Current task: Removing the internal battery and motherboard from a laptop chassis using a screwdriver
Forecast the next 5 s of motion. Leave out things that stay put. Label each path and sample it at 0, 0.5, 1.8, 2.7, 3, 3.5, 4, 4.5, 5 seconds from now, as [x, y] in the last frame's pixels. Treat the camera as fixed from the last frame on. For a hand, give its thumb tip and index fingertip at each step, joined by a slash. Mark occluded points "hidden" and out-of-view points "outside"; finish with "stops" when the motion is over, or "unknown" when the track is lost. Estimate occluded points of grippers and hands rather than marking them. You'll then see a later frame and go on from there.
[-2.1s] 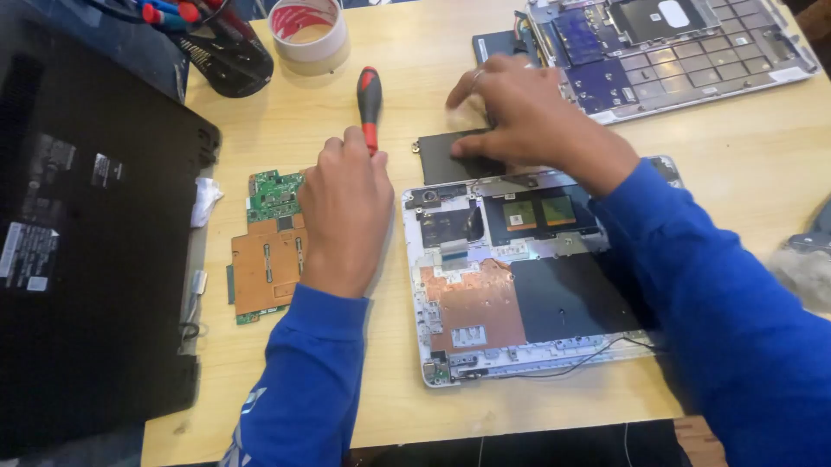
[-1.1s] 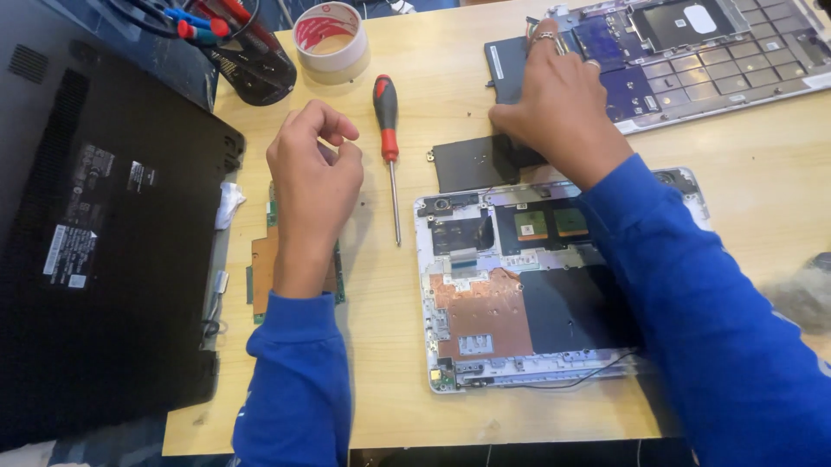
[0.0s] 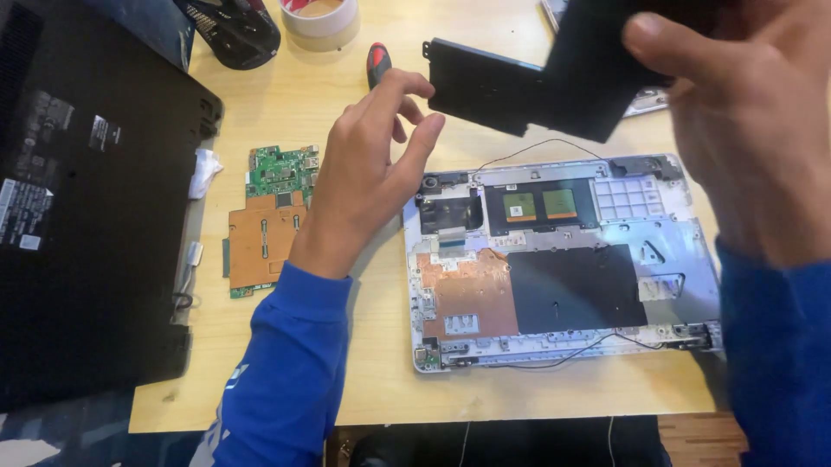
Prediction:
black L-shaped laptop battery: [591, 65] [570, 228] [657, 267] [661, 266] [657, 268] [682, 264] [666, 205] [651, 221] [649, 216]
left hand: [438, 119]/[432, 99] [511, 164]/[506, 101] [568, 270]/[563, 246] [556, 276]/[559, 258] [565, 274]/[569, 250] [564, 297]/[573, 256] [559, 211]/[551, 224] [511, 220]/[571, 188] [557, 245]/[559, 166]
right hand: [621, 31]/outside [555, 285]/[552, 290] [729, 215]/[748, 127] [727, 171]/[718, 132] [716, 176]/[705, 156] [765, 167]/[775, 142] [793, 313]/[793, 291] [739, 350]/[710, 313] [719, 342]/[722, 289]

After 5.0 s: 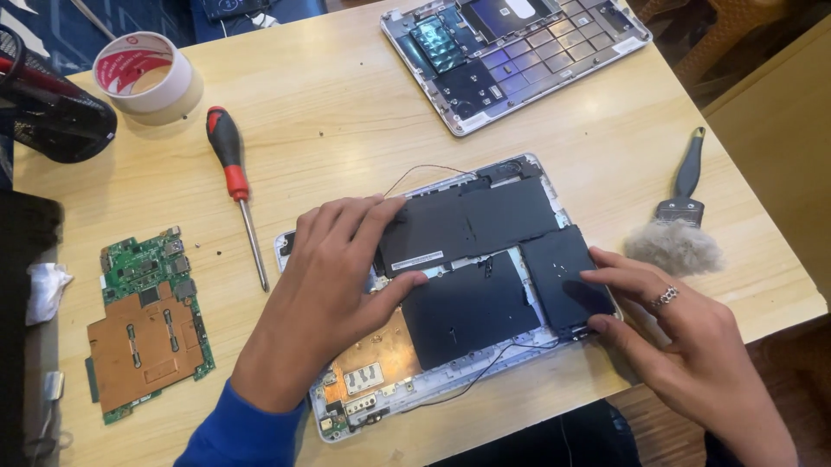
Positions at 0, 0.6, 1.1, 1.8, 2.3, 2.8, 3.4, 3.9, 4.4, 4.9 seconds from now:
black L-shaped laptop battery: [496, 228] [496, 231] [500, 218] [449, 197] [418, 264] [387, 289] [464, 297] [469, 293] [483, 292] [479, 293]
left hand: [423, 277]/[403, 199] [422, 276]/[397, 215] [331, 211]/[331, 199] [356, 251]/[370, 241] [266, 203]/[352, 180] [354, 286]/[378, 217] [425, 324]/[436, 237] [412, 267]/[413, 217] [428, 278]/[418, 219] [407, 264]/[422, 234]
right hand: [594, 329]/[583, 278] [549, 313]/[576, 248] [572, 292]/[622, 259] [577, 208]/[615, 155] [460, 143]/[439, 83] [426, 136]/[412, 96] [604, 257]/[576, 242] [595, 240]/[570, 208] [643, 300]/[648, 228] [646, 286]/[659, 247]

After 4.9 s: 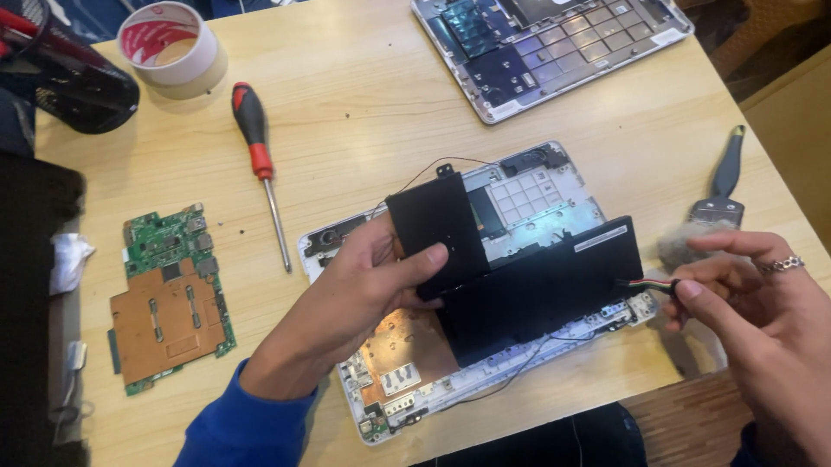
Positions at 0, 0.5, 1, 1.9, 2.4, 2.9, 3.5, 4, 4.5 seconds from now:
black L-shaped laptop battery: [513, 285] [376, 261] [354, 274] [432, 206] [353, 79] [362, 79] [336, 68] stops
green motherboard with copper heat plate: [169, 301] [169, 301] [169, 301] [169, 301] [169, 301] [160, 285] [229, 234] [426, 176] [488, 226]
left hand: [445, 251]/[457, 222] [240, 143]/[293, 124] [313, 180]/[334, 153] [150, 163]/[118, 146] [232, 233]/[110, 197] [193, 221]/[72, 200] [123, 200]/[175, 80] [363, 201]/[341, 155] [384, 198]/[406, 151]
right hand: [681, 287]/[698, 247] [527, 289]/[518, 281] [461, 378]/[473, 340] [530, 307]/[529, 259] [442, 97]/[476, 90] [421, 121]/[446, 56] [326, 226]/[301, 166] [470, 142]/[474, 111] [551, 185]/[534, 202]

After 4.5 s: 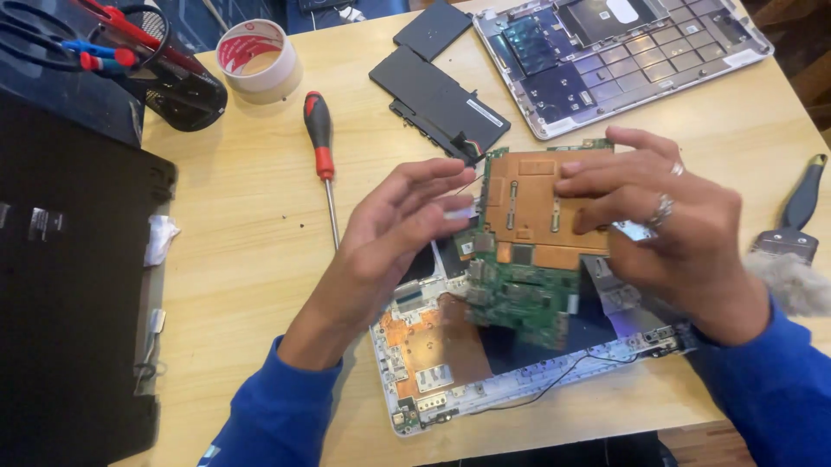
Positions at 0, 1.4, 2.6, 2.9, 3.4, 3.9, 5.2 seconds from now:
green motherboard with copper heat plate: [535, 244] [459, 198] [477, 224] [460, 225] [461, 227] [438, 212] [362, 376]
left hand: [440, 212]/[462, 168] [411, 209]/[401, 175] [410, 198]/[405, 182] [364, 181]/[398, 188] [399, 199]/[415, 168] [441, 237]/[439, 257] [338, 310]/[372, 277]
right hand: [602, 209]/[583, 224] [530, 249]/[538, 221] [554, 252]/[543, 224] [543, 262]/[539, 229] [532, 271]/[519, 226] [587, 200]/[561, 209] [440, 290]/[446, 292]

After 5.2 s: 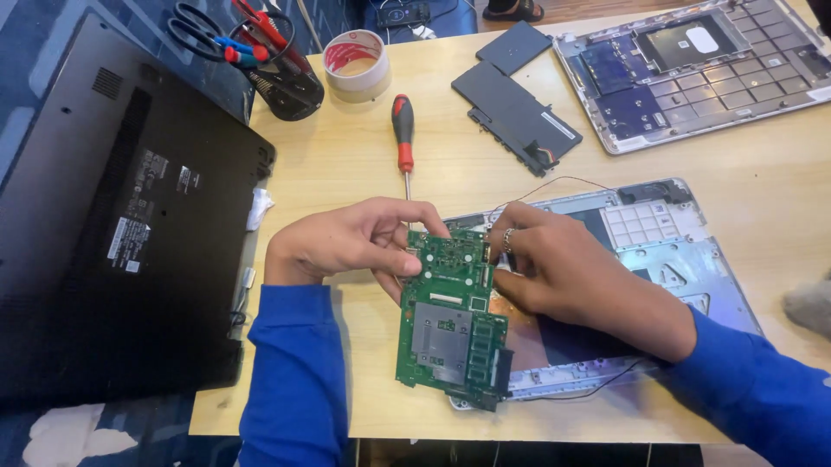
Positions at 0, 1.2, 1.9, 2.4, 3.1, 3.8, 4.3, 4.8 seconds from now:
green motherboard with copper heat plate: [452, 315] [454, 308] [477, 295] [478, 297] [511, 278] [515, 285] [501, 294] [501, 298]
left hand: [420, 270]/[448, 250] [421, 260]/[439, 242] [438, 256]/[452, 237] [445, 260]/[448, 239] [465, 307]/[464, 239] [477, 251]/[481, 255] [478, 274]/[493, 256] [482, 268]/[495, 251]
right hand: [501, 274]/[506, 277] [488, 280]/[492, 277] [494, 252]/[488, 265] [502, 252]/[514, 273] [523, 226]/[517, 219] [529, 233]/[528, 218] [511, 239]/[518, 226] [508, 244]/[512, 231]

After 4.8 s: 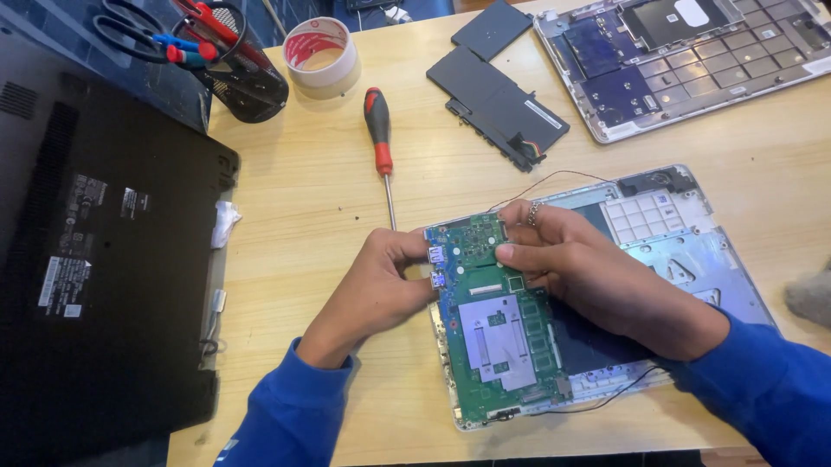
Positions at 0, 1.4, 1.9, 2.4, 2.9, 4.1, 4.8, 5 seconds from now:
left hand: [469, 283]/[482, 264] [467, 271]/[467, 269] [461, 270]/[457, 256] [415, 241]/[432, 204] [460, 285]/[462, 235] [446, 269]/[447, 239] [431, 248]/[431, 239] [445, 266]/[441, 233]
right hand: [496, 253]/[500, 238] [498, 254]/[501, 203] [489, 270]/[479, 200] [493, 255]/[488, 251] [485, 262]/[485, 261] [488, 261]/[488, 261] [490, 269]/[485, 281] [491, 273]/[486, 279]

